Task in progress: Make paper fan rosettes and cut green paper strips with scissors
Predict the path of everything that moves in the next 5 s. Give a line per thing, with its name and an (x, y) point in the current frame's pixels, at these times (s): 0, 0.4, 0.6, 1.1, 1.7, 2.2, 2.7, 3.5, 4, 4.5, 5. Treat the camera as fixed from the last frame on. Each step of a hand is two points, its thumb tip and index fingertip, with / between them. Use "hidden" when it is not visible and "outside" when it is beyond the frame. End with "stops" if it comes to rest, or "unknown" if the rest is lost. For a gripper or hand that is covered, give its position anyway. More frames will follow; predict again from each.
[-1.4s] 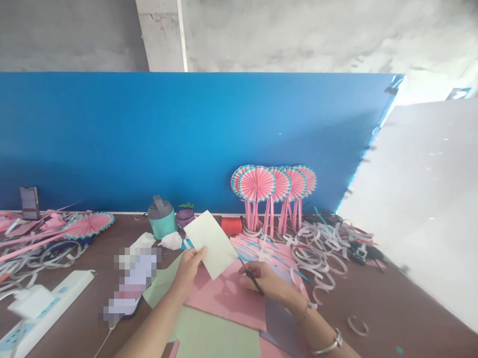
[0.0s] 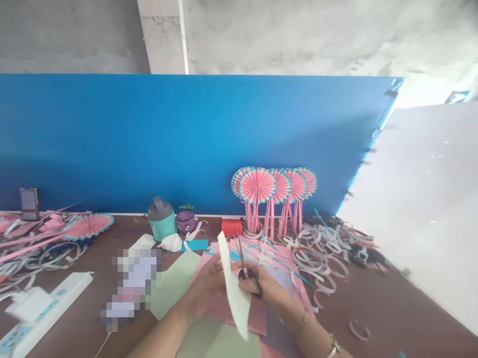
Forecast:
small pale green paper sheet: (235, 286) (223, 249) (225, 257) (219, 250) (217, 249) (217, 248) (217, 249) (217, 249) (218, 250) (222, 253) (222, 253)
black-handled scissors: (245, 268) (256, 257) (252, 262) (250, 265) (246, 272) stops
right hand: (240, 286)/(235, 270) (249, 259)/(245, 255) (246, 275)/(244, 263) (243, 277)/(242, 270) (244, 289)/(242, 284) (243, 286)/(239, 280) stops

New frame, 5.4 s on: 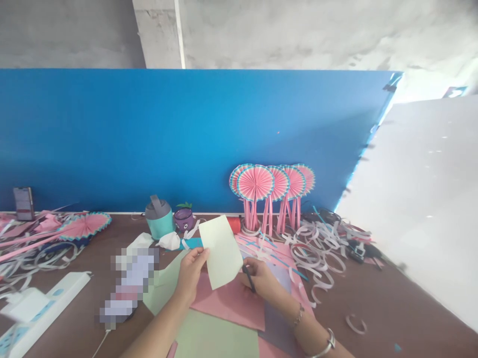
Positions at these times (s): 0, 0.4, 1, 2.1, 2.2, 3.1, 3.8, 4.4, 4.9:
small pale green paper sheet: (221, 251) (224, 253) (225, 253) (221, 250) (221, 250) (210, 243) stops
black-handled scissors: (246, 268) (247, 268) (249, 267) (261, 246) (255, 253) (244, 273) stops
left hand: (210, 249)/(211, 254) (213, 250)/(213, 256) (214, 251)/(214, 256) (209, 249)/(211, 252) (209, 249)/(211, 252) (199, 242)/(201, 247) (197, 241)/(199, 244) (198, 243)/(199, 247) (199, 244)/(201, 247)
right hand: (241, 279)/(237, 274) (241, 277)/(238, 272) (244, 278)/(241, 273) (251, 254)/(252, 248) (245, 264)/(246, 255) (236, 285)/(237, 285) (236, 286)/(237, 287) (234, 289)/(234, 284) (234, 290)/(235, 285)

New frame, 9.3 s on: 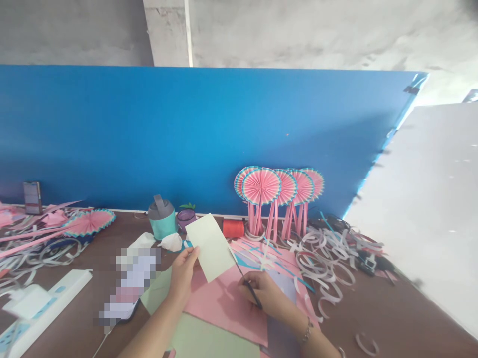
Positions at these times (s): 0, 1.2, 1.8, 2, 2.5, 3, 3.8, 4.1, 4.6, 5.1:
small pale green paper sheet: (210, 248) (218, 253) (219, 254) (219, 254) (220, 255) (225, 261) (227, 262) (227, 261) (229, 265) (233, 273)
black-handled scissors: (245, 280) (246, 279) (246, 279) (247, 279) (246, 280) (247, 276) (247, 275) (247, 274) (248, 275) (251, 272)
left hand: (202, 247)/(202, 249) (207, 251)/(208, 256) (209, 251)/(209, 256) (209, 251)/(209, 256) (208, 252)/(209, 257) (215, 256)/(215, 262) (218, 258)/(217, 263) (218, 258)/(217, 263) (220, 260)/(219, 266) (226, 265)/(220, 272)
right hand: (240, 290)/(240, 294) (238, 289)/(239, 291) (239, 288)/(240, 290) (240, 288)/(240, 290) (239, 290)/(240, 290) (236, 288)/(240, 287) (235, 283)/(242, 286) (235, 283)/(243, 287) (236, 283)/(240, 284) (239, 275)/(240, 279)

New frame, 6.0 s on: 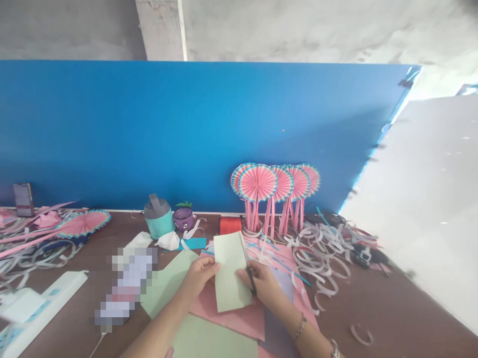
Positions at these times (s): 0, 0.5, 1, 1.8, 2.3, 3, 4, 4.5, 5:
small pale green paper sheet: (232, 271) (234, 276) (229, 266) (208, 246) (209, 246) (208, 246) (209, 246) (211, 247) (216, 252)
black-handled scissors: (249, 267) (251, 265) (256, 258) (241, 279) stops
left hand: (224, 264)/(221, 271) (226, 268)/(225, 272) (220, 260)/(218, 266) (201, 245)/(201, 248) (202, 246)/(202, 249) (201, 246)/(201, 249) (202, 245)/(201, 249) (203, 247)/(204, 251) (207, 250)/(208, 255)
right hand: (237, 271)/(239, 275) (239, 266)/(243, 274) (245, 258)/(248, 269) (232, 290)/(233, 293) (232, 290)/(233, 292) (232, 290)/(237, 290) (237, 290)/(239, 292) (233, 289)/(237, 290) (233, 286)/(237, 288)

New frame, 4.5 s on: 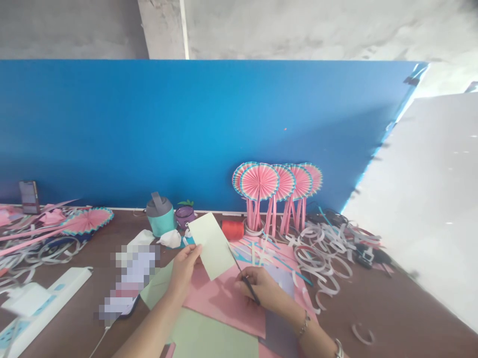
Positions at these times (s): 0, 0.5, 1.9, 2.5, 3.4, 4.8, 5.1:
small pale green paper sheet: (212, 246) (218, 250) (220, 252) (219, 250) (227, 261) stops
left hand: (205, 245)/(205, 249) (208, 248)/(209, 253) (211, 249)/(211, 254) (209, 249)/(210, 253) (219, 256)/(219, 262) stops
right hand: (234, 287)/(238, 288) (235, 284)/(238, 286) (233, 284)/(239, 285) (233, 284)/(241, 285) (234, 278)/(241, 280) stops

